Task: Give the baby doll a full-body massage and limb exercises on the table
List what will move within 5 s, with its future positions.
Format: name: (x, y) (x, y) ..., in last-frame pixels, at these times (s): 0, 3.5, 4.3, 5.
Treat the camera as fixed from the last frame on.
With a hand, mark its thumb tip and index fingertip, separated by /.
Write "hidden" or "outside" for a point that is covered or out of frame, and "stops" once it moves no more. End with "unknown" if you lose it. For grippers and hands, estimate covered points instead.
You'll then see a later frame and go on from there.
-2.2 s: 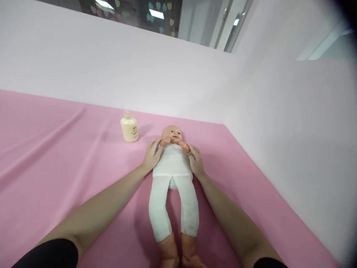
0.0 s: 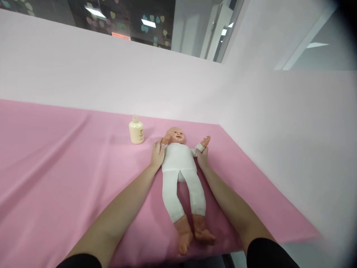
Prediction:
left hand: (163, 144)/(164, 139) (164, 149)/(166, 140) (161, 146)/(156, 142) (164, 151)/(169, 142)
right hand: (197, 150)/(202, 145) (196, 150)/(196, 141) (198, 148)/(207, 140) (194, 152)/(192, 144)

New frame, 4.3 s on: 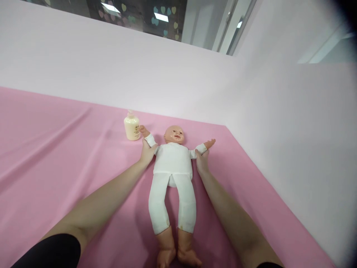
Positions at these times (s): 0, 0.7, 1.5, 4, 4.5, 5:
left hand: (156, 145)/(151, 139) (159, 150)/(164, 141) (158, 147)/(152, 139) (157, 151)/(166, 141) (157, 146)/(155, 140) (157, 146)/(154, 137)
right hand: (197, 149)/(207, 142) (191, 153)/(190, 144) unknown

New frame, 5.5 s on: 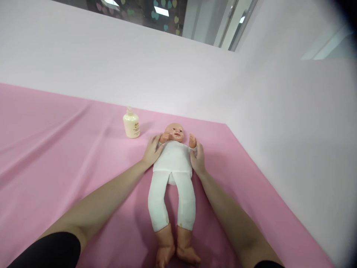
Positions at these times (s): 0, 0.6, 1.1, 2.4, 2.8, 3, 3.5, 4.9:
left hand: (163, 144)/(163, 134) (154, 138)/(149, 130) (155, 139)/(153, 131) (156, 142)/(154, 132) (159, 147)/(167, 139) (159, 145)/(160, 135) (152, 140)/(149, 134) (155, 144)/(154, 135)
right hand: (192, 150)/(195, 139) (197, 149)/(204, 139) (198, 147)/(202, 139) (195, 150)/(199, 140) (192, 154)/(187, 144) (193, 151)/(195, 141) (199, 148)/(209, 141) (195, 149)/(199, 140)

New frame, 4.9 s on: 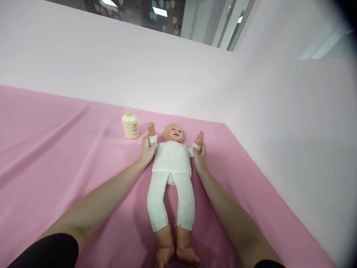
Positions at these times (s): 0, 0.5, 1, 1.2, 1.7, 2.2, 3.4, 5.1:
left hand: (154, 144)/(153, 135) (158, 148)/(163, 138) (153, 142)/(149, 138) (156, 142)/(155, 136) (158, 147)/(165, 138) (151, 140)/(148, 137) (154, 142)/(151, 137) (157, 147)/(162, 138)
right hand: (194, 148)/(198, 140) (191, 151)/(191, 141) (196, 148)/(203, 142) (193, 149)/(197, 142) (191, 152)/(189, 144) unknown

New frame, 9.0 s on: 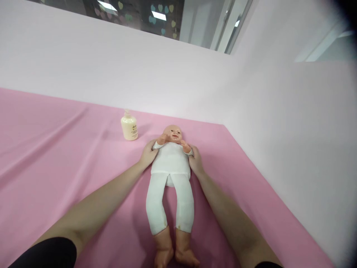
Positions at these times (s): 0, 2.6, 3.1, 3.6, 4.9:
left hand: (158, 149)/(161, 140) (159, 149)/(164, 141) (147, 142)/(145, 141) (156, 145)/(155, 140) (160, 150)/(162, 141)

